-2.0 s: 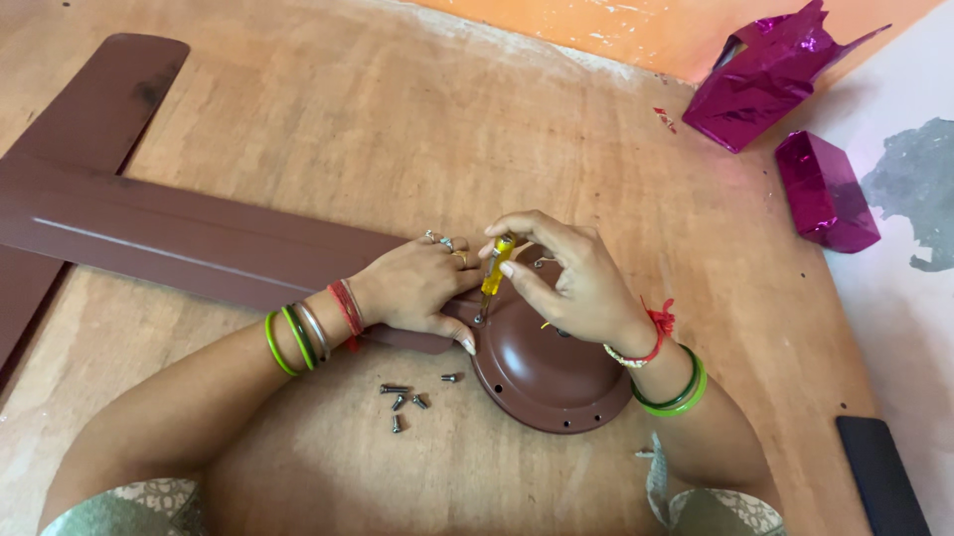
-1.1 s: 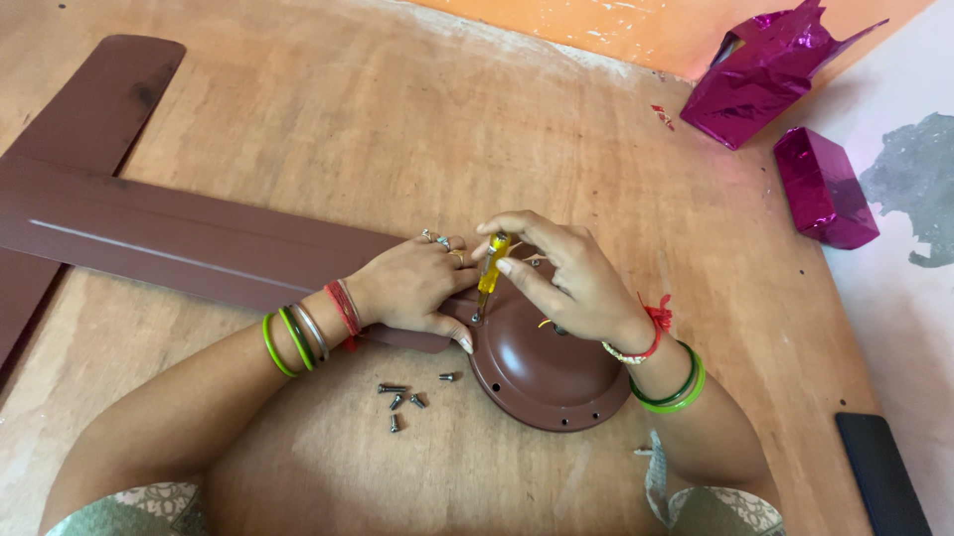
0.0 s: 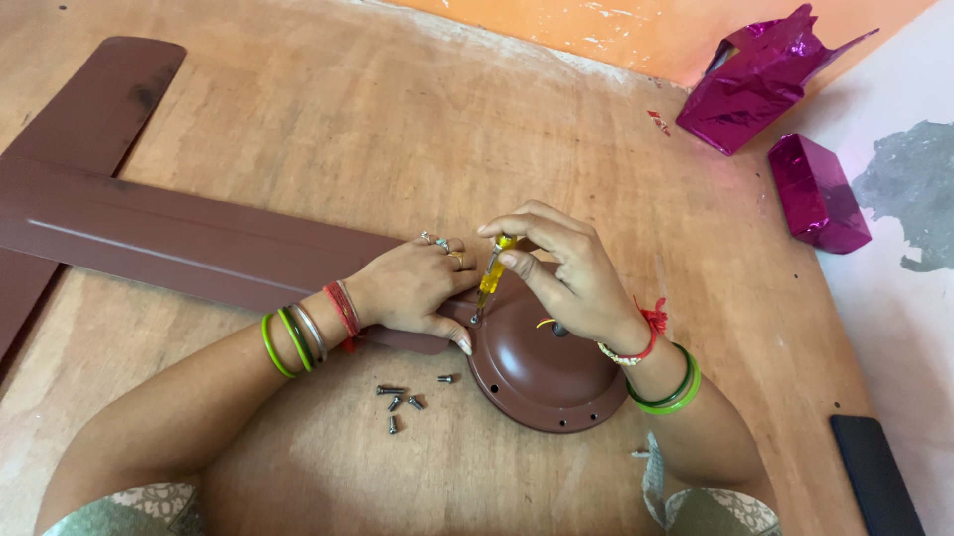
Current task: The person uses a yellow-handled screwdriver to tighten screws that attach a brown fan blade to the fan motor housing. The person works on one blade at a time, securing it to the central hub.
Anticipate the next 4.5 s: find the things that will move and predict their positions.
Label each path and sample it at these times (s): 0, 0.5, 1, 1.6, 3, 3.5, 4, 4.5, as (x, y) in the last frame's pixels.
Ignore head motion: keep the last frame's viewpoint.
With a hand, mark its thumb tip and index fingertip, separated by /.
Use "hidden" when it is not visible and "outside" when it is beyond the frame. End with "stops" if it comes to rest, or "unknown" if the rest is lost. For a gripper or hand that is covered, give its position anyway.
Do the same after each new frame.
left hand: (467, 354)/(471, 279) (467, 322)/(471, 285) (469, 320)/(471, 284) (469, 318)/(469, 283) (468, 321)/(468, 284) (469, 320)/(473, 283) (470, 320)/(471, 285) (477, 322)/(471, 286)

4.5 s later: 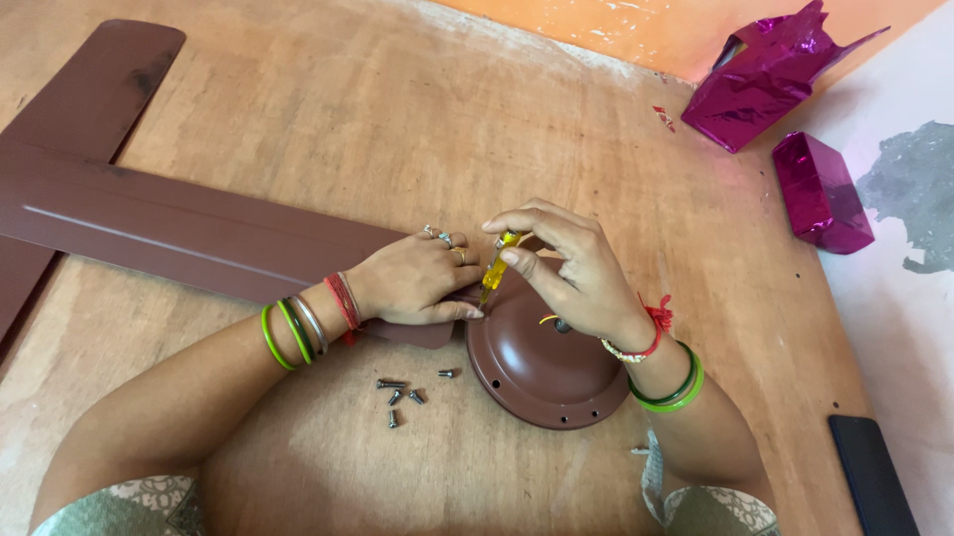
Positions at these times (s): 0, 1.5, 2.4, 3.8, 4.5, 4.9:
left hand: (478, 317)/(472, 281) (475, 314)/(476, 283) (473, 312)/(475, 282) (469, 340)/(475, 270) (469, 345)/(471, 278) (461, 351)/(468, 280)
right hand: (508, 251)/(489, 224) (514, 242)/(503, 219) (515, 241)/(504, 218) (512, 244)/(492, 220) (508, 257)/(500, 234) (506, 269)/(498, 248)

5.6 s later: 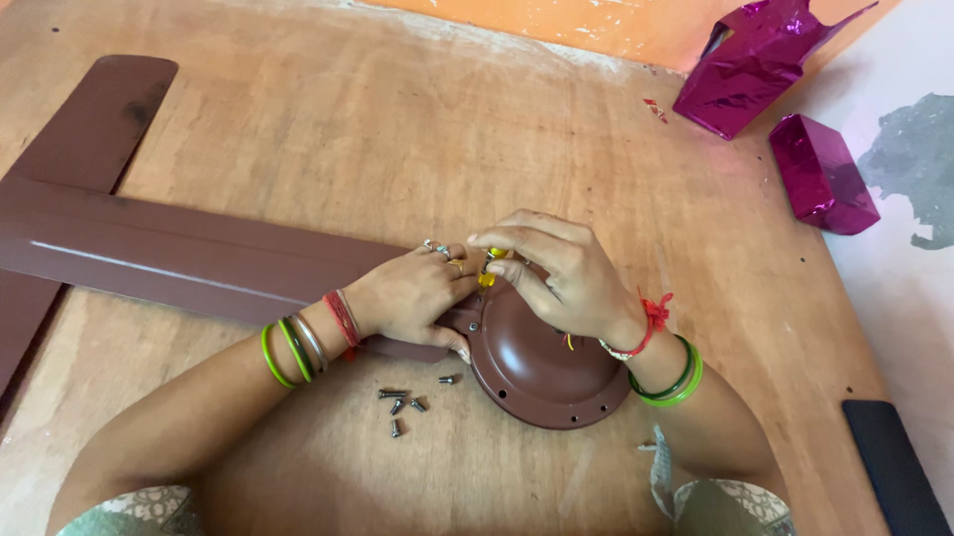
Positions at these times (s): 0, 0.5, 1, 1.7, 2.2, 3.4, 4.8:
right hand: (493, 262)/(478, 239) (493, 263)/(478, 241) (489, 273)/(476, 256) (497, 264)/(480, 258) (509, 254)/(482, 250) (510, 254)/(491, 248) (508, 245)/(482, 221)

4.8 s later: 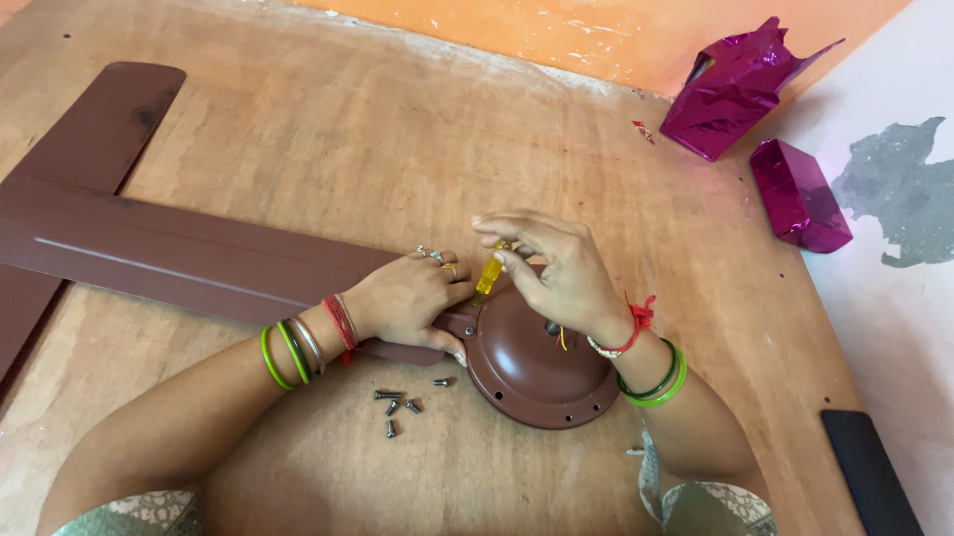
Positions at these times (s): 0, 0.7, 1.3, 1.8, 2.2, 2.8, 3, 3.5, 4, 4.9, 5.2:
left hand: (462, 361)/(465, 289) (462, 362)/(462, 292) (463, 361)/(468, 290) (462, 363)/(468, 291) (465, 361)/(465, 294) (462, 362)/(459, 295) (461, 363)/(460, 296) (463, 361)/(458, 296) (473, 294)/(496, 277) (479, 299)/(476, 289) (480, 301)/(481, 286)
right hand: (504, 252)/(480, 228) (499, 254)/(485, 239) (513, 245)/(493, 234) (500, 250)/(495, 239) (501, 255)/(495, 247) (507, 257)/(493, 241) (501, 254)/(498, 247) (507, 253)/(489, 249) (505, 264)/(486, 258) (496, 272)/(484, 246) (494, 269)/(486, 258)

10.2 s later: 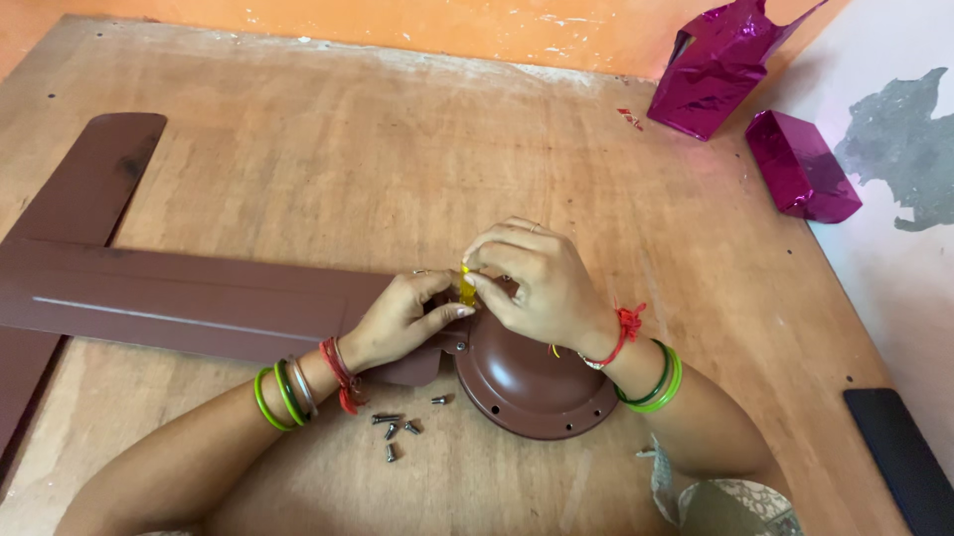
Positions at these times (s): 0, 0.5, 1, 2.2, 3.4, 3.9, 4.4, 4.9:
right hand: (473, 278)/(477, 268) (474, 276)/(475, 271) (469, 296)/(473, 271) (480, 283)/(466, 266) stops

